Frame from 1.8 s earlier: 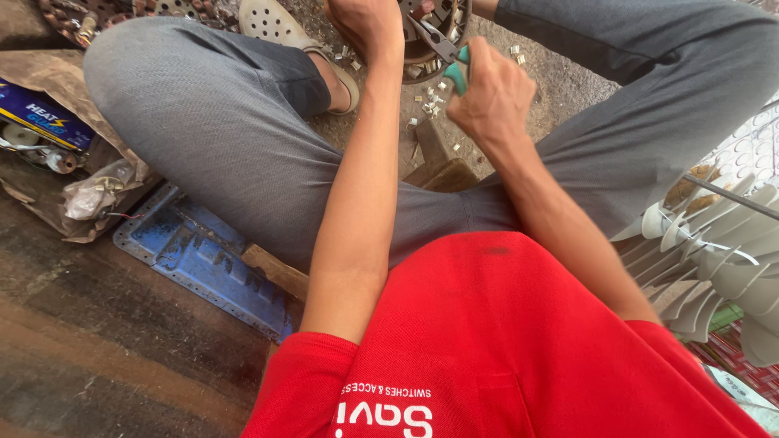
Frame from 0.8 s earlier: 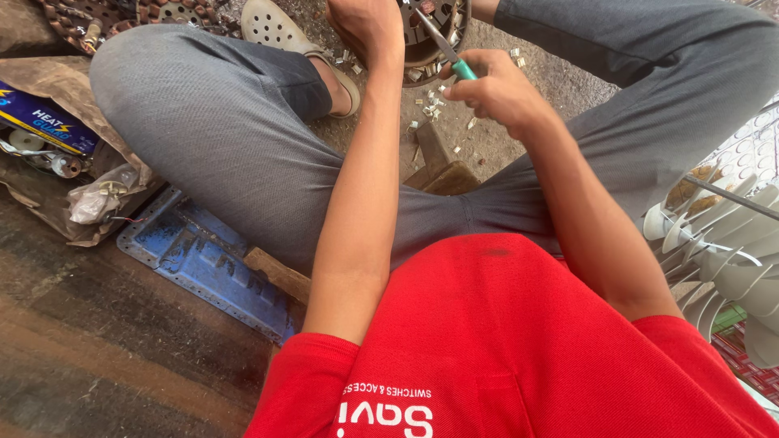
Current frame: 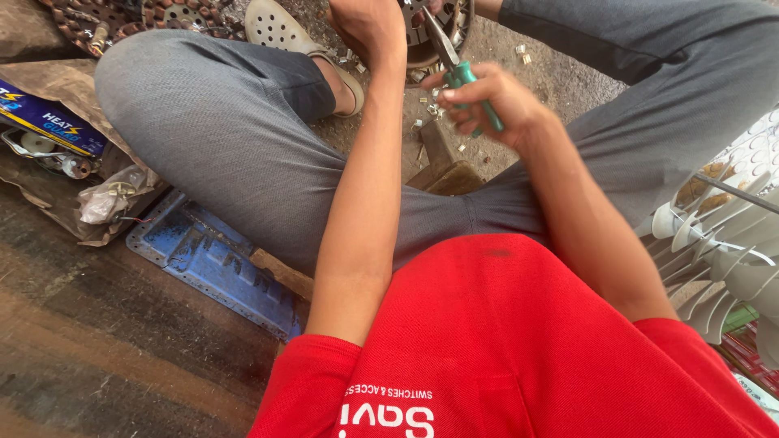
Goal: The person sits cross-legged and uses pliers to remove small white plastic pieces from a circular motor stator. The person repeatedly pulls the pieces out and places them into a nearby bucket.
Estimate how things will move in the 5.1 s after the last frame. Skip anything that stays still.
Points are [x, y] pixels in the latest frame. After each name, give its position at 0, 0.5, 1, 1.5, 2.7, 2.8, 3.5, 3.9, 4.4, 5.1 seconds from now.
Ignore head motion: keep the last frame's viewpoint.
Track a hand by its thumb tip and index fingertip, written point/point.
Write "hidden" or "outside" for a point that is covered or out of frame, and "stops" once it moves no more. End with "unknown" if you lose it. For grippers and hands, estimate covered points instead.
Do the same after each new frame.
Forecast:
green-handled needle-nose pliers: [456, 72] [459, 72] [448, 77] [478, 46] [466, 117] [466, 121] [501, 40] outside [451, 94] [445, 104]
left hand: outside outside outside outside outside/[376, 1] outside/[376, 1] outside outside outside outside
right hand: [446, 94]/[426, 83] [441, 90]/[454, 102] [434, 108]/[442, 108] [481, 68]/[497, 34] [465, 132]/[457, 137] [468, 141]/[459, 142] outside/[544, 8] [510, 30]/outside [454, 112]/[443, 89] [451, 123]/[440, 96]

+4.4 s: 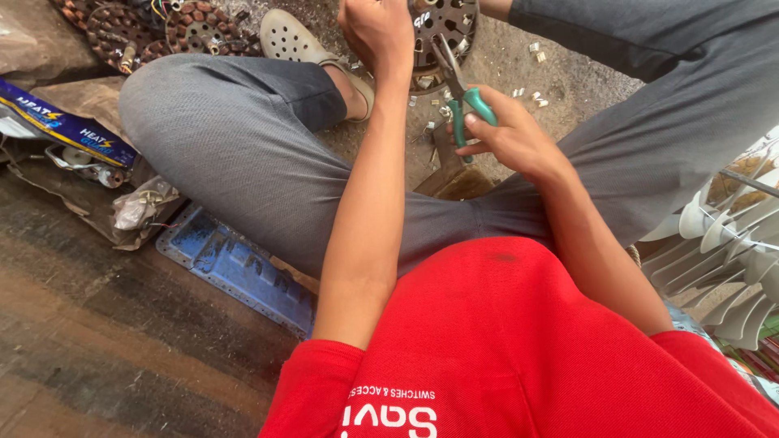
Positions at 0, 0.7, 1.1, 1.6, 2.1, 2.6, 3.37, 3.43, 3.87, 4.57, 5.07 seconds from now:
green-handled needle-nose pliers: [463, 96] [456, 107] [452, 97] [447, 77] [490, 65] [552, 72] outside outside outside [482, 34] [496, 22]
gray slotted motor stator: [431, 23] [430, 25] [431, 24] [434, 21] [433, 22] [428, 20] outside outside [422, 5] stops
left hand: outside/[378, 1] outside/[375, 2] outside/[377, 1] outside outside outside outside outside outside outside outside
right hand: [466, 115]/[454, 92] [462, 126]/[452, 99] [460, 111]/[449, 87] [450, 86]/[432, 94] [477, 100]/[482, 98] [528, 121]/[513, 84] unknown

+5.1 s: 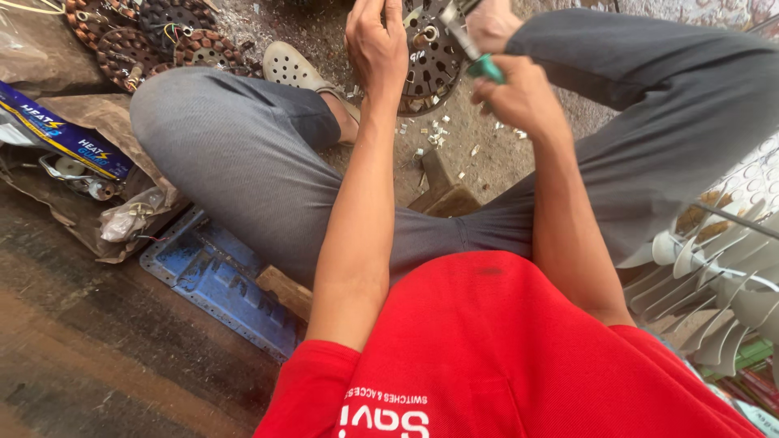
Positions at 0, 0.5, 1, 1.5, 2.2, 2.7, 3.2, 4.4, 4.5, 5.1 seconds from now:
green-handled needle-nose pliers: [480, 62] [461, 103] [442, 132] [445, 128] [526, 89] [488, 71] [492, 56] [433, 118] [443, 115] [428, 135]
left hand: outside outside [391, 10]/[380, 32] [395, 13]/[383, 36] [388, 9]/[383, 32] outside [403, 34]/[396, 36] [424, 74]/[414, 62] [426, 75]/[416, 62] [433, 74]/[420, 66]
right hand: [487, 80]/[480, 74] [462, 126]/[449, 117] [448, 147]/[436, 152] [450, 137]/[446, 149] [496, 119]/[514, 78] [474, 102]/[470, 94] [466, 90]/[461, 77] [425, 155]/[429, 156] [426, 153]/[431, 152] [424, 164]/[430, 157]

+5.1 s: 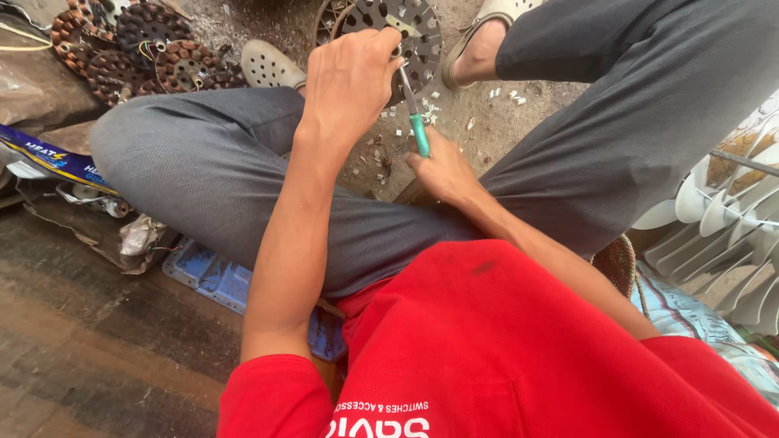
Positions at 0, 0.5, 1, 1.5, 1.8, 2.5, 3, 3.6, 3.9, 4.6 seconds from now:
green-handled needle-nose pliers: [415, 117] [422, 113] [417, 116] [423, 107] [441, 107] [483, 91] [420, 101] [498, 80] [507, 72] [496, 83]
gray slotted motor stator: [388, 44] [389, 45] [392, 54] [393, 60] [398, 59] [393, 53] [390, 50] [384, 31] [325, 0] [234, 28]
left hand: [401, 57]/[386, 50] [403, 57]/[389, 51] [402, 59]/[391, 51] [401, 63]/[392, 49] [403, 61]/[397, 43] [405, 55]/[395, 36] [403, 52]/[396, 27] [420, 30]/[407, 33] outside [224, 16]/[221, 19]
right hand: [413, 148]/[420, 139] [412, 152]/[420, 153] [407, 156]/[412, 157] [406, 154]/[408, 153] [418, 144]/[423, 142] [444, 119]/[452, 111] [418, 137]/[422, 143] [462, 94]/[460, 98] [467, 81]/[465, 83] [455, 96]/[454, 97]

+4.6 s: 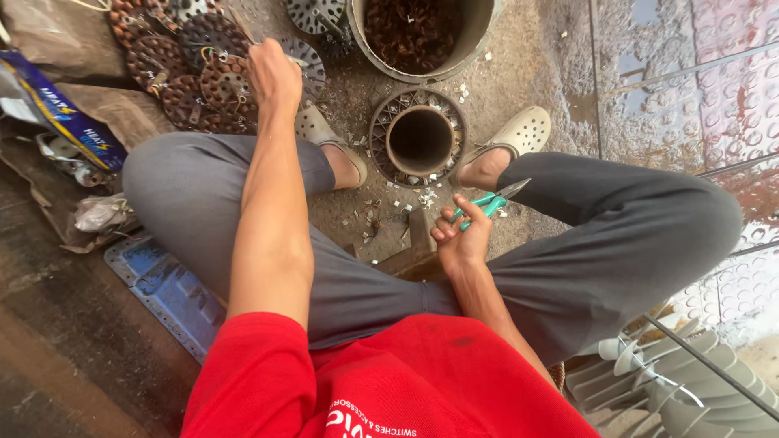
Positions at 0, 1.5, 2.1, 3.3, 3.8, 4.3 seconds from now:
green-handled needle-nose pliers: [495, 200] [482, 181] [508, 187] [481, 177] [480, 171] [484, 179]
gray slotted motor stator: [292, 71] [339, 63] [339, 63] [339, 63] [339, 63] hidden
copper-wound motor stator: hidden hidden [264, 118] [269, 224] [84, 54] [418, 122]
left hand: [283, 55]/[279, 56] [53, 90]/[66, 88] [276, 116]/[277, 129] [250, 229]/[254, 235] [45, 79]/[35, 88] [388, 112]/[388, 108]
right hand: [460, 197]/[458, 197] [449, 190]/[445, 185] [478, 189]/[478, 191] [451, 184]/[446, 180] [445, 178]/[439, 169] [445, 192]/[437, 175]

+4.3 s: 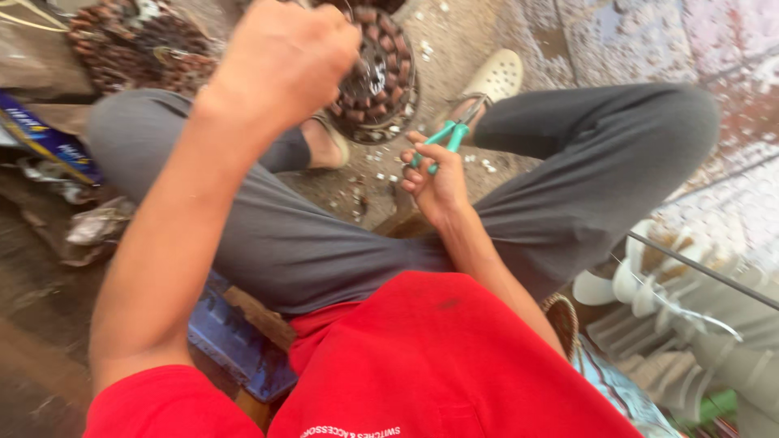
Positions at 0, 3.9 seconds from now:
green-handled needle-nose pliers: [458, 128] [488, 136]
copper-wound motor stator: [363, 67] [403, 94]
left hand: [329, 61]/[329, 58] [409, 36]/[387, 35]
right hand: [419, 147]/[410, 134] [475, 176]/[461, 143]

